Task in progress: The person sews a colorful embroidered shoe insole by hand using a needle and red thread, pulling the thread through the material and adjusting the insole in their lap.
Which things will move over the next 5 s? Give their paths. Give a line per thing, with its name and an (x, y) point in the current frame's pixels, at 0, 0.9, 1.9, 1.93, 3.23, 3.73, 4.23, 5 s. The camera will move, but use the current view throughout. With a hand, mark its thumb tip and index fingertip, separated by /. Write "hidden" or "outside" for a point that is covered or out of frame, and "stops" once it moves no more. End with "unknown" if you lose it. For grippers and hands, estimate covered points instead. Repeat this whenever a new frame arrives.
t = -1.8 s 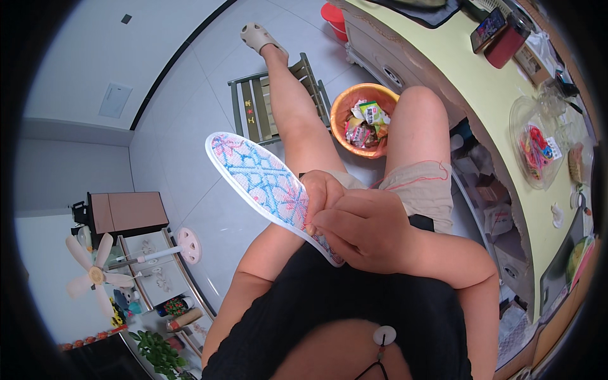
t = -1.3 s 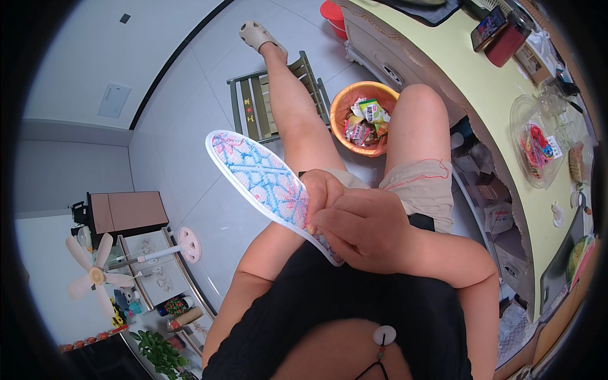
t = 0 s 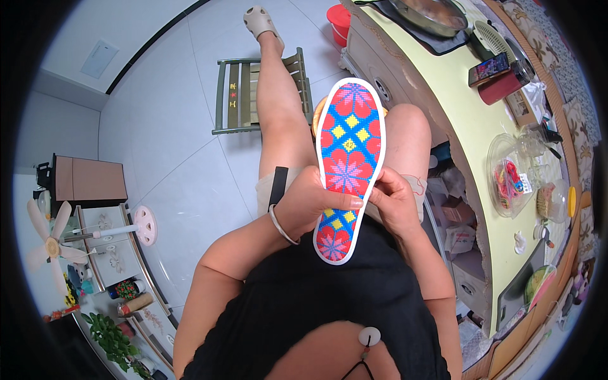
colorful embroidered insole: (347, 166) (338, 157) (244, 114) (251, 111) (297, 128) (313, 171) (334, 225) (341, 244)
red thread: (417, 184) (420, 184) (404, 167) (407, 158) (333, 154) (405, 154) (372, 189) (362, 174)
sewing needle: hidden (348, 187) hidden hidden (335, 152) hidden hidden hidden
left hand: (362, 202)/(363, 178) (354, 185)/(354, 168) (261, 128)/(255, 126) (266, 129)/(261, 126) (321, 156)/(314, 135) (286, 151)/(281, 139) (321, 196)/(332, 184) (332, 201)/(338, 191)
right hand: (364, 188)/(362, 180) (354, 193)/(356, 183) (557, 216)/(554, 208) (547, 208)/(544, 199) (346, 156)/(339, 154) (489, 168)/(484, 153) (426, 182)/(429, 154) (404, 150)/(402, 135)

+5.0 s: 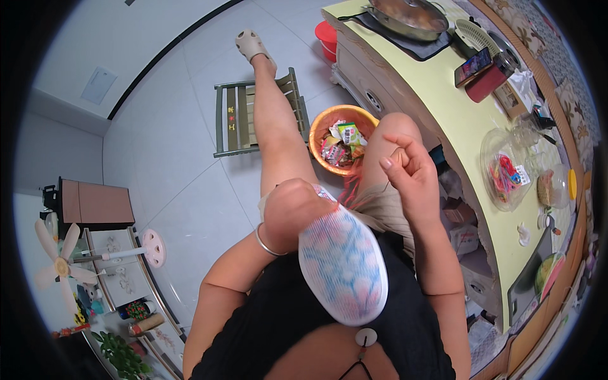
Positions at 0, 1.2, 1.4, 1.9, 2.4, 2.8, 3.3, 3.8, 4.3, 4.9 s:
colorful embroidered insole: (337, 252) (309, 160) (319, 167) (321, 170) (321, 170) (321, 171) (319, 172) (337, 179) (328, 169) (190, 137)
red thread: (352, 185) (364, 188) (405, 181) (405, 181) (406, 181) (407, 181) (407, 184) (408, 183) (410, 190) (374, 199)
sewing needle: hidden (380, 178) (345, 190) (344, 191) (345, 191) (344, 191) (340, 188) (347, 186) hidden hidden
left hand: (326, 212)/(331, 203) (327, 183)/(324, 161) (337, 191)/(335, 171) (340, 195)/(337, 175) (342, 199)/(336, 173) (342, 198)/(335, 182) (341, 197)/(331, 179) (334, 197)/(330, 188) (336, 201)/(338, 179) (204, 147)/(205, 142)
right hand: (390, 158)/(387, 144) (397, 182)/(398, 176) (359, 195)/(360, 190) (357, 196)/(358, 193) (358, 197)/(359, 194) (356, 199)/(358, 197) (346, 196)/(352, 196) (346, 194)/(356, 193) (353, 181)/(342, 177) (551, 219)/(551, 223)

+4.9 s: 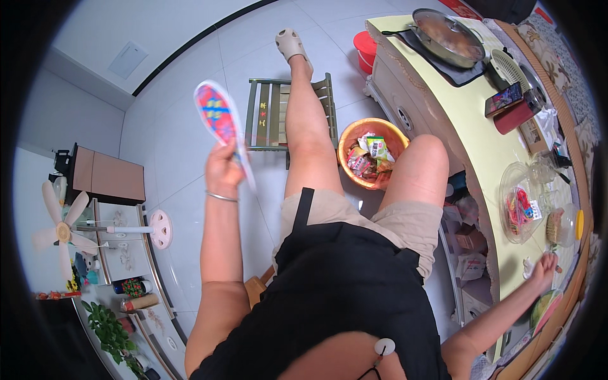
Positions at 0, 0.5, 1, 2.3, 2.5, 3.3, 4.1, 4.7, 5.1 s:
colorful embroidered insole: (223, 128) (343, 152) (342, 179) (363, 180) (362, 182) (364, 186) (360, 184) (275, 132) (304, 145)
red thread: (389, 214) (415, 192) (347, 192) (434, 201) (433, 201) (433, 201) (434, 201) (417, 174) (418, 178)
left hand: (236, 141)/(238, 136) (349, 175)/(350, 150) (326, 179)/(347, 194) (368, 207)/(366, 180) (367, 207)/(363, 183) (371, 213)/(366, 192) (366, 209)/(366, 190) (278, 148)/(271, 144) (310, 161)/(305, 150)
right hand: (555, 251)/(554, 255) (479, 187)/(478, 180) (366, 193)/(365, 191) (380, 200)/(377, 195) (378, 198)/(375, 193) (375, 202)/(369, 189) (379, 204)/(377, 194) (547, 231)/(553, 221) (542, 225)/(542, 219)

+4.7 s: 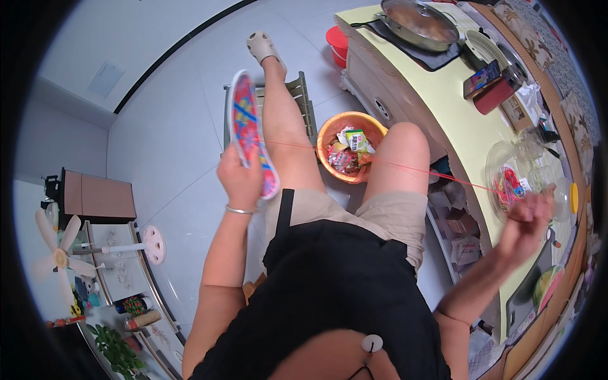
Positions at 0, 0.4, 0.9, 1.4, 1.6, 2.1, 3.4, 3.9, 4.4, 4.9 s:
colorful embroidered insole: (250, 135) (280, 146) (320, 165) (321, 164) (322, 164) (331, 165) (177, 158) (321, 176) (320, 176) (333, 169)
red thread: (399, 165) (402, 169) (424, 192) (424, 192) (425, 192) (422, 192) (370, 194) (323, 191) (322, 195) (356, 179)
sewing needle: hidden hidden (349, 182) (349, 184) (349, 184) (347, 183) hidden (334, 187) (327, 189) (352, 187)
left hand: (254, 151)/(248, 147) (286, 161)/(281, 150) (334, 189)/(330, 170) (334, 190)/(330, 172) (335, 190)/(331, 172) (335, 194)/(329, 182) (182, 162)/(183, 153) (304, 174)/(335, 187) (312, 178)/(339, 187) (335, 181)/(341, 166)
right hand: (541, 215)/(547, 204) (535, 208)/(535, 202) (364, 188)/(363, 182) (360, 190)/(362, 185) (360, 190)/(363, 186) (357, 194)/(358, 187) (546, 223)/(544, 227) (348, 196)/(347, 191) (340, 197)/(340, 191) (358, 192)/(356, 188)

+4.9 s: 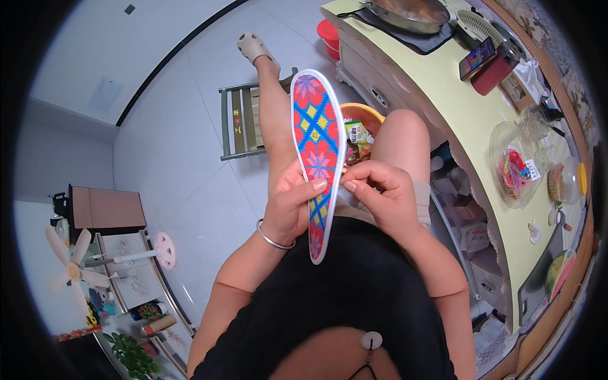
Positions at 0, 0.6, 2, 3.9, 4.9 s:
colorful embroidered insole: (320, 163) (336, 173) (326, 160) (306, 168) (313, 169)
red thread: (346, 172) (372, 187) (341, 190) (406, 167) (404, 167)
left hand: (322, 176)/(329, 160) (342, 199)/(339, 174) (327, 178)/(321, 164) (317, 190)/(315, 168) (324, 193)/(315, 184)
right hand: (349, 185)/(346, 182) (359, 193)/(354, 187) (373, 203)/(374, 198) (353, 194)/(349, 187) (347, 197)/(346, 190)

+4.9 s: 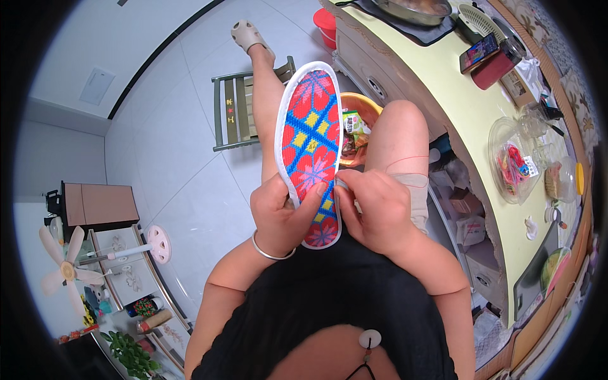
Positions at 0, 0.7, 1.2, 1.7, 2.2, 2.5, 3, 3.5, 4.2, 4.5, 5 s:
colorful embroidered insole: (312, 160) (311, 163) (336, 173) (208, 141) (296, 145) (306, 150) (320, 156) (325, 154) (320, 148) (318, 149) (323, 151)
red thread: (407, 160) (417, 166) (371, 204) (400, 191) (364, 189) (418, 190) (418, 198) stops
sewing needle: (335, 177) (346, 193) hidden hidden hidden (339, 174) (337, 172) (339, 173) (343, 172) stops
left hand: (323, 185)/(314, 176) (321, 189)/(319, 164) (334, 197)/(336, 172) (221, 148)/(217, 135) (308, 168)/(306, 149) (322, 175)/(319, 155) (329, 181)/(324, 162) (330, 180)/(322, 161) (334, 169)/(318, 143) (335, 168)/(320, 144) (342, 172)/(321, 144)
right hand: (346, 189)/(346, 182) (350, 182)/(343, 180) (400, 139)/(395, 138) (553, 227)/(550, 233) (390, 164)/(387, 151) (343, 177)/(341, 173) (342, 174)/(347, 175) (343, 173)/(347, 176) (343, 168)/(346, 172) (343, 170)/(344, 172) (344, 169)/(349, 175)

